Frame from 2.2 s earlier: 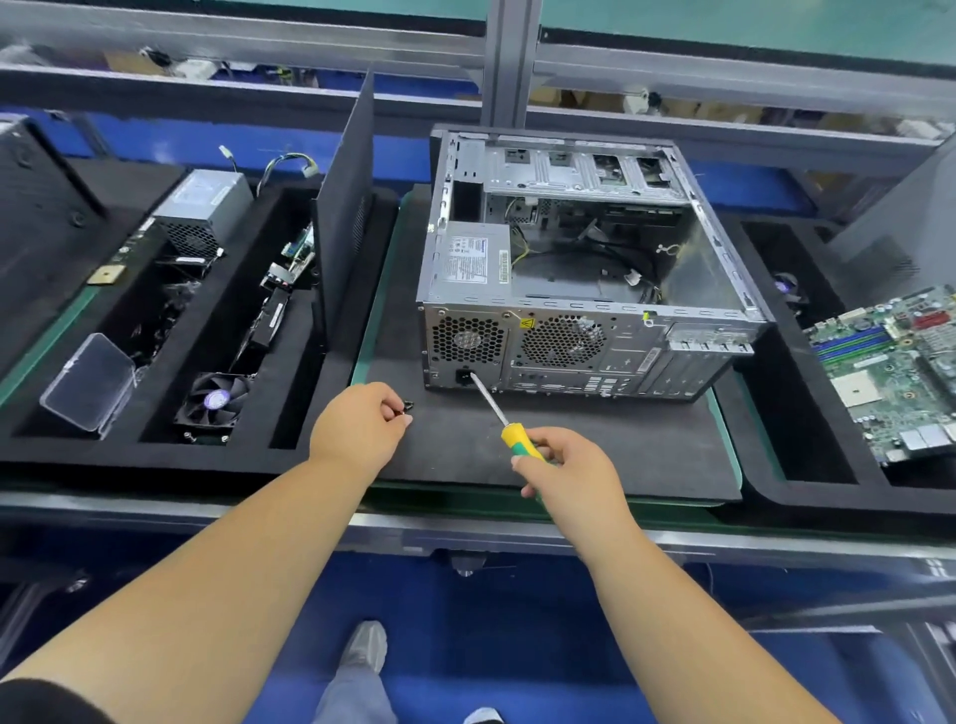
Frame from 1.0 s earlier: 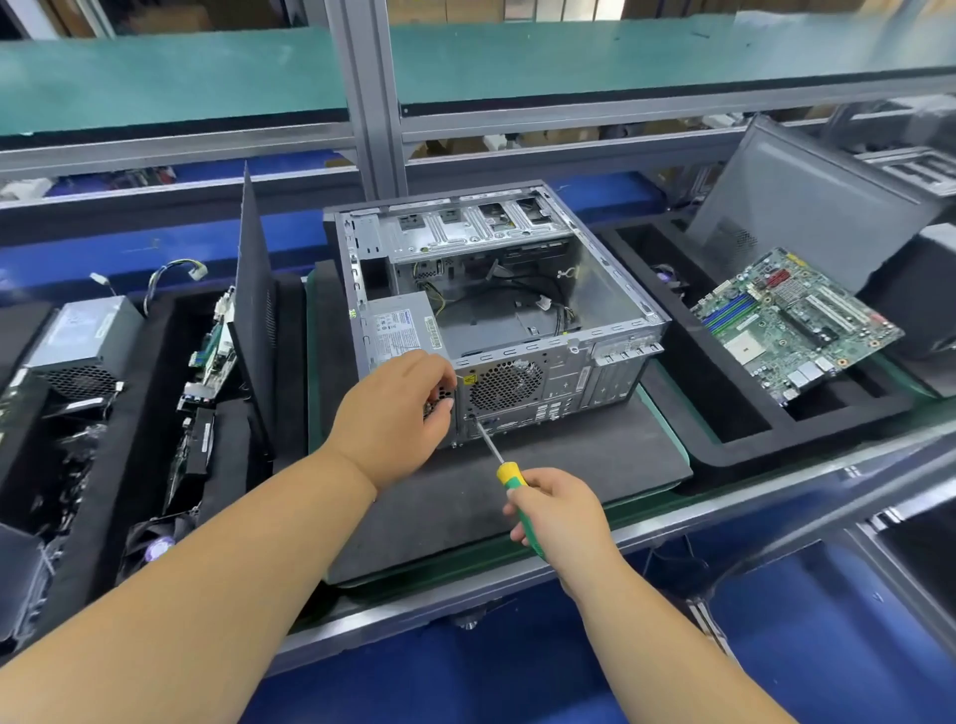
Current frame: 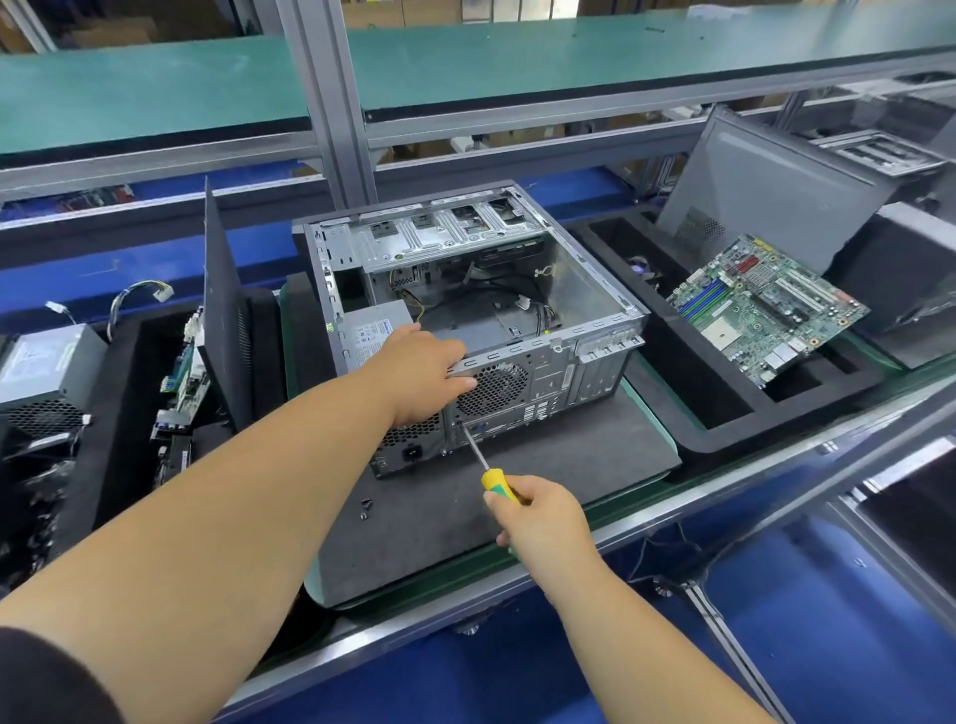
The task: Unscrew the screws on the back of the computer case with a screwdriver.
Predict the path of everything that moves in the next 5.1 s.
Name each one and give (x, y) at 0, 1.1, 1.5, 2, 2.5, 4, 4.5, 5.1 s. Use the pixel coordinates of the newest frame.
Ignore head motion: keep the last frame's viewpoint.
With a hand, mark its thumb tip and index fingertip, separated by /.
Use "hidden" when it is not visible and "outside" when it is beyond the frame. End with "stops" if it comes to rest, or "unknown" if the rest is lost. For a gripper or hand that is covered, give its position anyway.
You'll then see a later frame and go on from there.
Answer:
right hand: (492, 486)/(487, 491) (481, 489)/(511, 498) (491, 483)/(482, 504) (485, 484)/(499, 487) (482, 493)/(507, 502) (491, 496)/(511, 506) (492, 501)/(510, 508) (485, 505)/(516, 503)

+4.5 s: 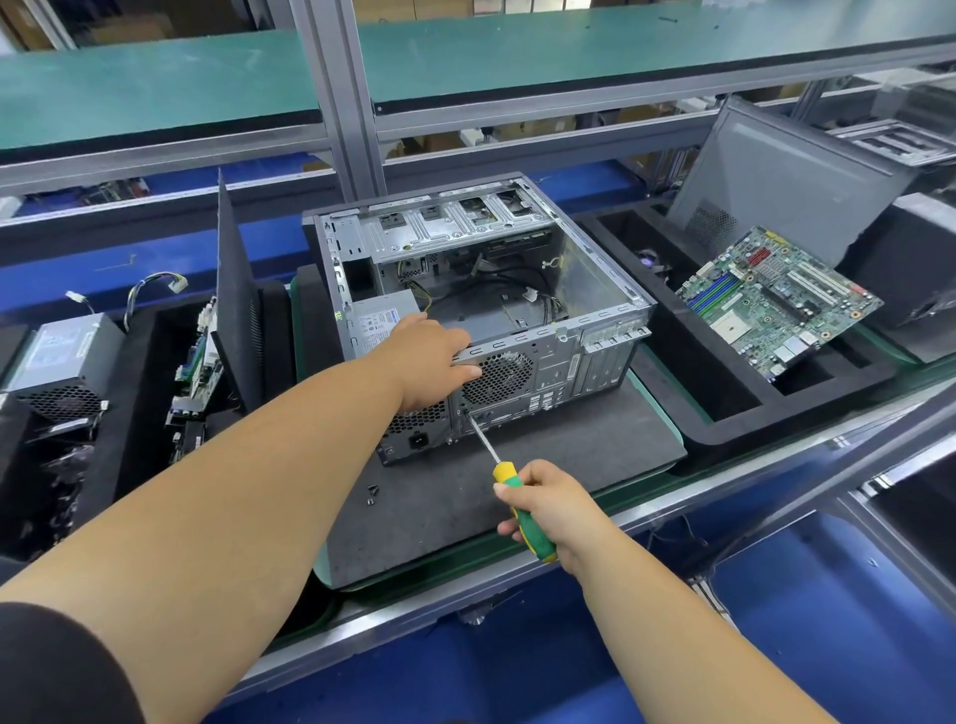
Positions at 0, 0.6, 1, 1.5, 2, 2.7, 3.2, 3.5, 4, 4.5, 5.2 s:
right hand: (496, 488)/(514, 495) (489, 492)/(520, 490) (506, 480)/(502, 501) (494, 475)/(520, 475) (503, 477)/(516, 481) (506, 471)/(514, 484) (514, 461)/(523, 478) (506, 468)/(504, 487) (499, 469)/(521, 474) (493, 473)/(498, 490) (503, 466)/(496, 493)

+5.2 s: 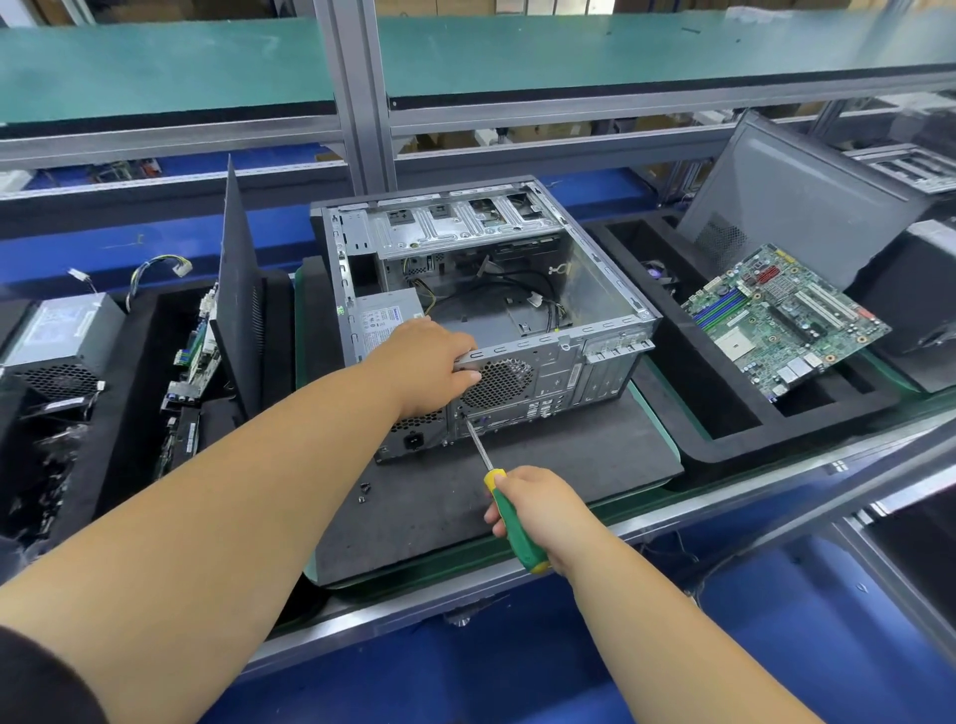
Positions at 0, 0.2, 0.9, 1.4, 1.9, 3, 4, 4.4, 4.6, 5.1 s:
yellow and green screwdriver: (496, 479) (497, 479) (517, 481) (534, 286) (479, 310) stops
left hand: (479, 368)/(461, 365) (485, 368)/(471, 355) (477, 369)/(477, 327) (440, 354)/(447, 352) (457, 425)/(469, 431) (464, 419)/(472, 419) (471, 420)/(475, 414) (465, 416)/(472, 418) (471, 416)/(471, 417) (458, 418)/(479, 419)
right hand: (498, 472)/(489, 499) (501, 472)/(490, 495) (500, 479)/(507, 497) (522, 310)/(518, 308) (484, 338)/(491, 331) (481, 341)/(497, 335) (478, 340)/(493, 334) (479, 338)/(501, 332) (479, 337)/(494, 333) (481, 336)/(493, 331)

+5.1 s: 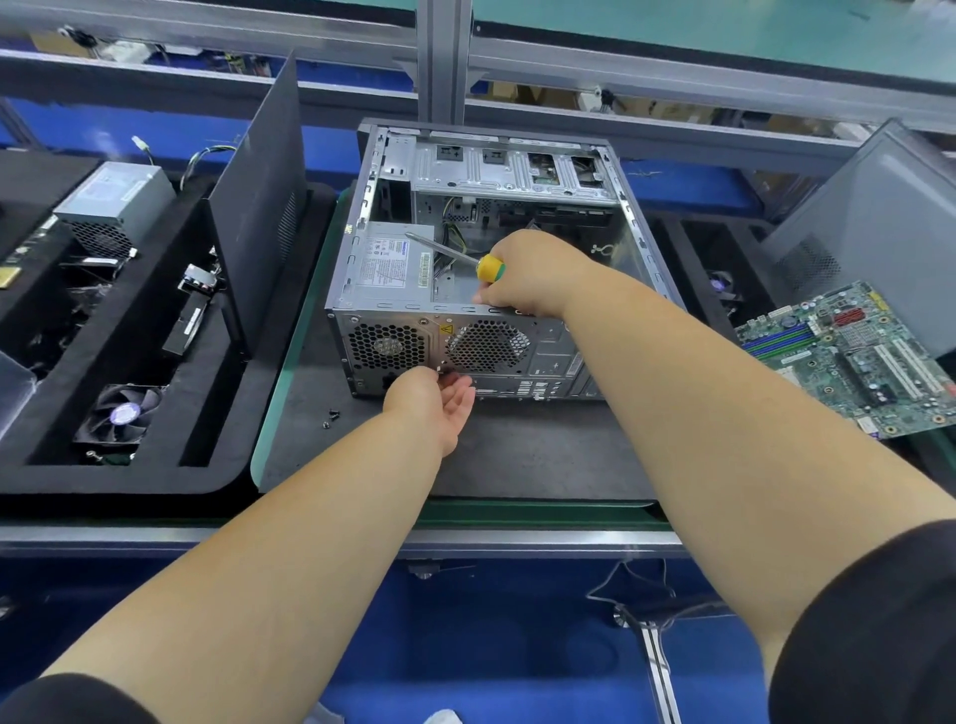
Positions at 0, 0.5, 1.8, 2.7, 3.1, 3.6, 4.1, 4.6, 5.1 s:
yellow and green screwdriver: (488, 269) (488, 267) (455, 258) (461, 260) (466, 257) (520, 260) (507, 428) (471, 441) (467, 444)
left hand: (441, 374)/(461, 380) (450, 374)/(459, 375) (441, 372)/(458, 378) (449, 379)/(454, 379) (444, 370)/(441, 379) (443, 330)/(435, 347) (509, 296)/(500, 297) (510, 313)/(497, 315) (453, 298)/(462, 308)
right hand: (484, 293)/(500, 292) (480, 295)/(495, 290) (442, 294)/(473, 282) (445, 295)/(485, 282) (450, 291)/(480, 284) (516, 274)/(526, 269) (502, 448)/(506, 431) (474, 449)/(472, 449) (467, 443)/(463, 453)

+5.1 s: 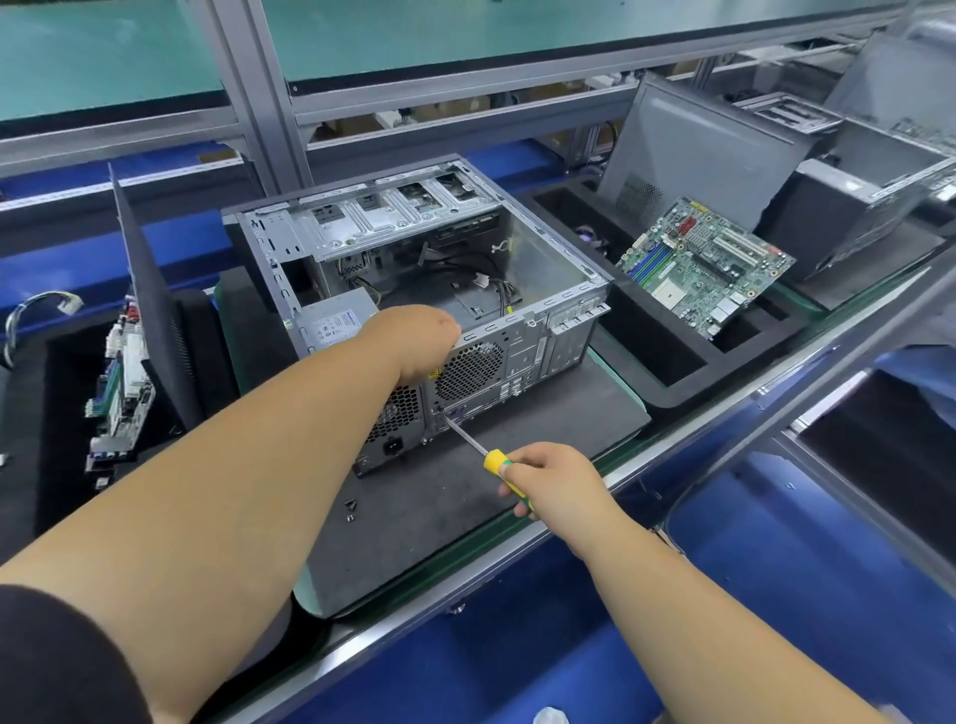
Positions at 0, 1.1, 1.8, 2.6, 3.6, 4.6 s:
left hand: (421, 343)/(432, 348) (451, 317)/(438, 341) (450, 316)/(444, 328) (452, 318)/(442, 336) (453, 322)/(433, 352) (456, 321)/(447, 338)
right hand: (497, 460)/(496, 470) (484, 478)/(500, 484) (476, 467)/(491, 477) (494, 462)/(482, 485) (493, 469)/(483, 504) (503, 461)/(485, 502)

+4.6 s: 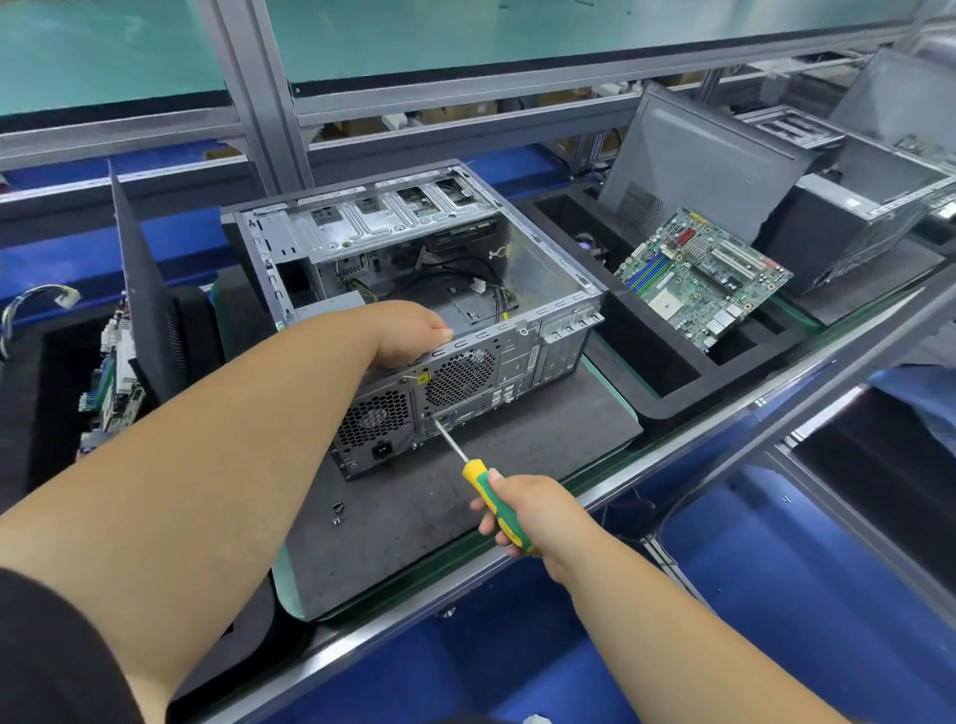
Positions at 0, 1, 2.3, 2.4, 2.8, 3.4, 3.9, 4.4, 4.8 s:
right hand: (490, 469)/(472, 509) (452, 495)/(477, 500) (461, 471)/(477, 498) (473, 468)/(461, 505) (466, 478)/(489, 490) (463, 488)/(489, 494) (468, 489)/(477, 495) (484, 485)/(473, 502) (466, 482)/(481, 488)

